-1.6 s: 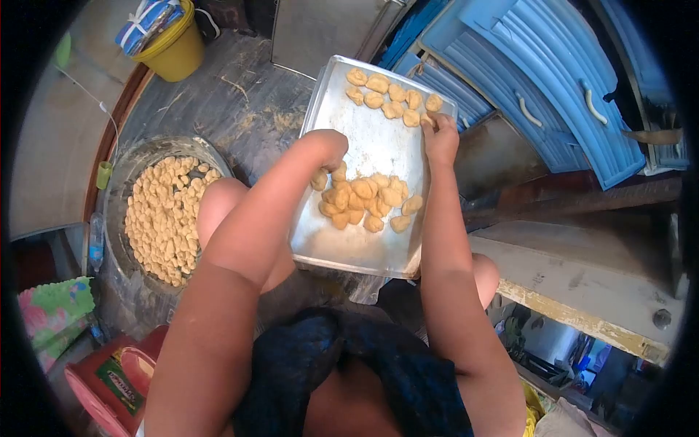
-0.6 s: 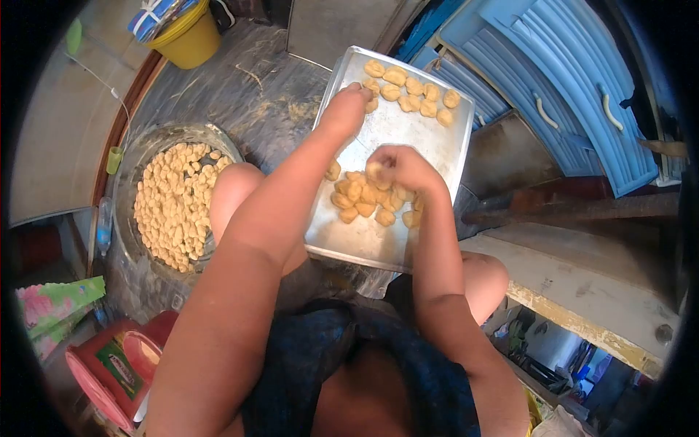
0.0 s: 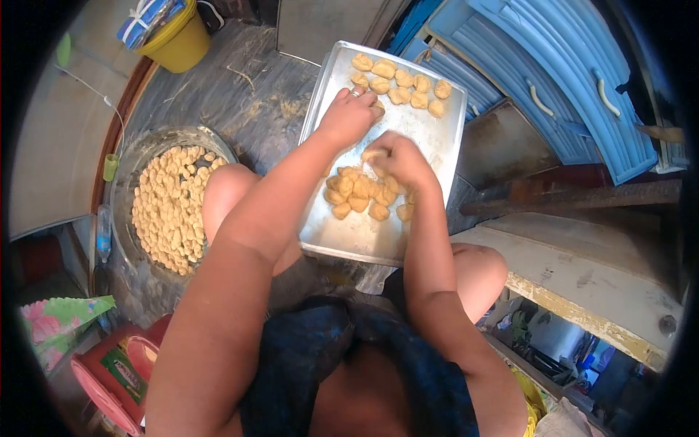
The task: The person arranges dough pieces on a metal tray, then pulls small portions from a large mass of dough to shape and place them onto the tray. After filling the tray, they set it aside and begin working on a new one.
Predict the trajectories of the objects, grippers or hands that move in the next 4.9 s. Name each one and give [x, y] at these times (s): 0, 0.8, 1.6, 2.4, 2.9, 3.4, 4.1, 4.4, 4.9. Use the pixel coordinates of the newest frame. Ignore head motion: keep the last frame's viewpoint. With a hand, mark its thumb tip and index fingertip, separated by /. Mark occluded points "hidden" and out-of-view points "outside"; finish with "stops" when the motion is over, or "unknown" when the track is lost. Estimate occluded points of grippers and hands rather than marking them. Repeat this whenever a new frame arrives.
small dough piece: hidden hidden hidden hidden [399, 161] [407, 182] [431, 163] [428, 142] [427, 142]
left hand: [371, 122]/[378, 115] [380, 127]/[392, 113] [344, 148]/[343, 133] [353, 124]/[350, 110] [373, 127]/[373, 113] [378, 129]/[382, 124] [388, 144]/[394, 136] [353, 180]/[352, 160] [342, 144]/[350, 131]
right hand: [370, 162]/[371, 146] [411, 120]/[417, 111] [414, 132]/[423, 117] [367, 131]/[374, 115] [391, 171]/[396, 152] [406, 192]/[407, 175] [420, 167]/[432, 158] [421, 142]/[435, 135] [377, 154]/[380, 144]

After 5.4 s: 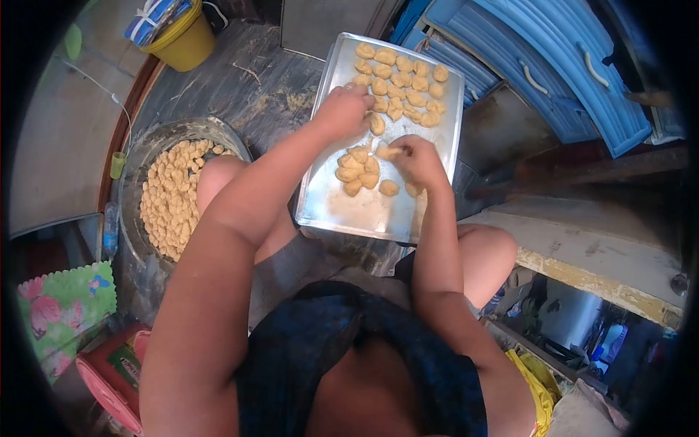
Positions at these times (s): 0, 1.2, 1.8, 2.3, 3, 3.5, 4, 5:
small dough piece: [413, 188] [414, 185] [433, 125] [432, 134] stops
small dough piece: [389, 188] [412, 131] stops
small dough piece: [352, 187] [352, 187] [352, 187] [352, 187] [352, 187] [352, 187] [352, 187] [432, 152]
left hand: [363, 119]/[364, 110] [392, 138]/[398, 127] [377, 149]/[385, 130] [342, 142]/[348, 138] [349, 138]/[347, 125] [366, 146]/[371, 130] [375, 139]/[387, 121] [384, 145]/[387, 145]
right hand: [392, 159]/[393, 146] [411, 186]/[421, 170] [428, 134]/[436, 119] [386, 157]/[395, 145] [364, 148]/[368, 139] [397, 148]/[398, 142] [407, 171]/[412, 162] [429, 154]/[434, 150]

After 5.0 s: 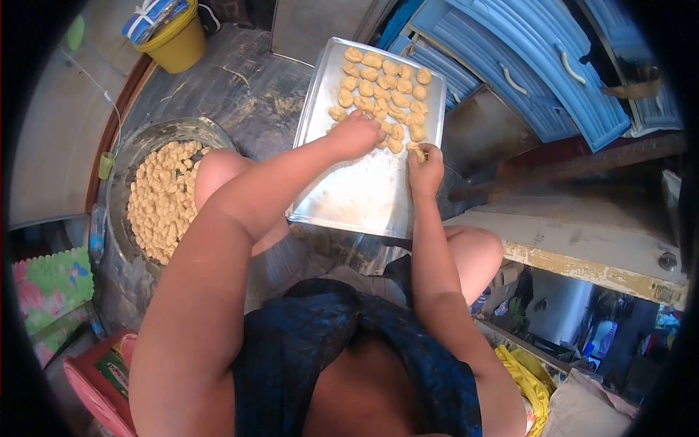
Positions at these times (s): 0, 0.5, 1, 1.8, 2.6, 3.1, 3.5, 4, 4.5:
left hand: [370, 143]/[373, 143] [377, 144]/[384, 130] [370, 148]/[374, 134] [365, 133]/[367, 116] [381, 139]/[379, 116] [383, 147]/[380, 123] [356, 79]/[348, 71] [345, 130]/[345, 128] [283, 94]/[279, 87]
right hand: [414, 152]/[418, 149] [411, 149]/[414, 138] [388, 113]/[382, 102] [386, 111]/[394, 106] [418, 118]/[422, 111] [404, 130]/[400, 126] [380, 148]/[383, 141] [338, 153]/[338, 145] [266, 125]/[278, 92]

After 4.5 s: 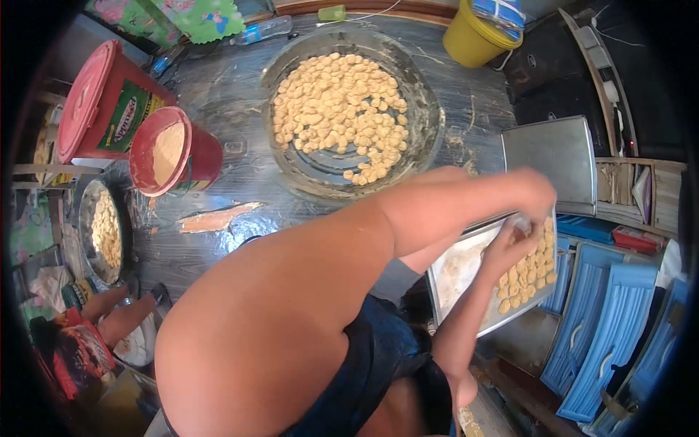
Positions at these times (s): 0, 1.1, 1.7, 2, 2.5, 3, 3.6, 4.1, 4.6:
bunch of dough pieces: hidden hidden hidden hidden [382, 149] [362, 103] [412, 86] [479, 178] [493, 263]
small dough piece: hidden hidden hidden hidden hidden hidden hidden [520, 230] [491, 270]
left hand: [537, 221]/[535, 209] [384, 152]/[399, 133] [372, 150]/[380, 143] [374, 164]/[396, 137] [377, 154]/[387, 139] [369, 105]/[370, 93] [408, 81]/[424, 64] [483, 154]/[497, 161] [502, 251]/[510, 257]
right hand: [513, 218]/[537, 216] [381, 164]/[387, 156] [377, 171]/[383, 168] [381, 170]/[386, 167] [384, 157]/[389, 156] [359, 110]/[372, 94] [461, 104]/[429, 84] [532, 244]/[534, 231] [490, 273]/[493, 272]

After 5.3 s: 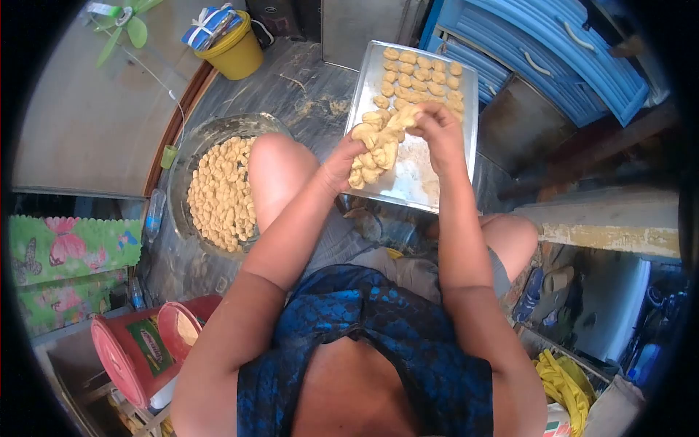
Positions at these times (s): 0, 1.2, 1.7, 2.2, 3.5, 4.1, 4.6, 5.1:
bunch of dough pieces: [375, 150] [380, 164] [377, 166] [379, 160] hidden [342, 130] stops
small dough piece: [408, 116] [443, 140] [432, 136] [435, 145] [435, 145] hidden hidden hidden
left hand: [373, 143]/[385, 125] [377, 161]/[394, 137] [380, 158]/[392, 139] [381, 150]/[384, 133] unknown
right hand: [419, 114]/[416, 108] [443, 144]/[448, 134] [419, 142]/[426, 126] [464, 133]/[470, 127] [377, 151]/[383, 144] [394, 104]/[388, 96] [391, 100]/[383, 94] [398, 118]/[395, 111]

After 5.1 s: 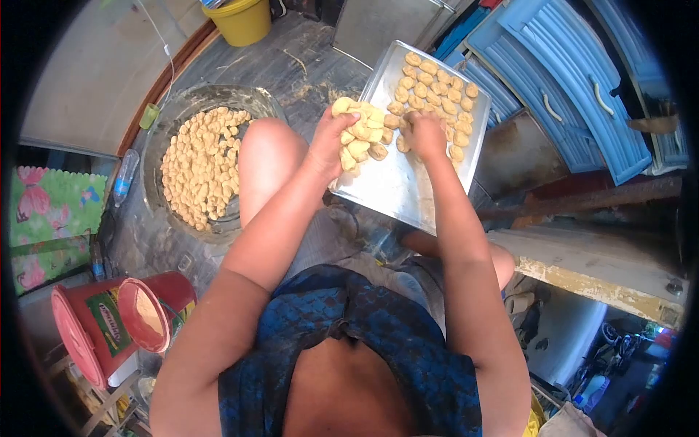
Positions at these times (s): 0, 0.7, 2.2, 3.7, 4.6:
bunch of dough pieces: [358, 130] [371, 141] [369, 143] [386, 160] [386, 161]
small dough piece: hidden hidden hidden [435, 154] [424, 167]
left hand: [358, 115]/[361, 104] [368, 124]/[377, 117] [366, 126]/[370, 116] [383, 137]/[402, 139] [379, 131]/[399, 137]
right hand: [408, 128]/[406, 120] [401, 139]/[403, 128] [405, 160]/[408, 149] [438, 156]/[444, 147] [415, 165]/[420, 157]

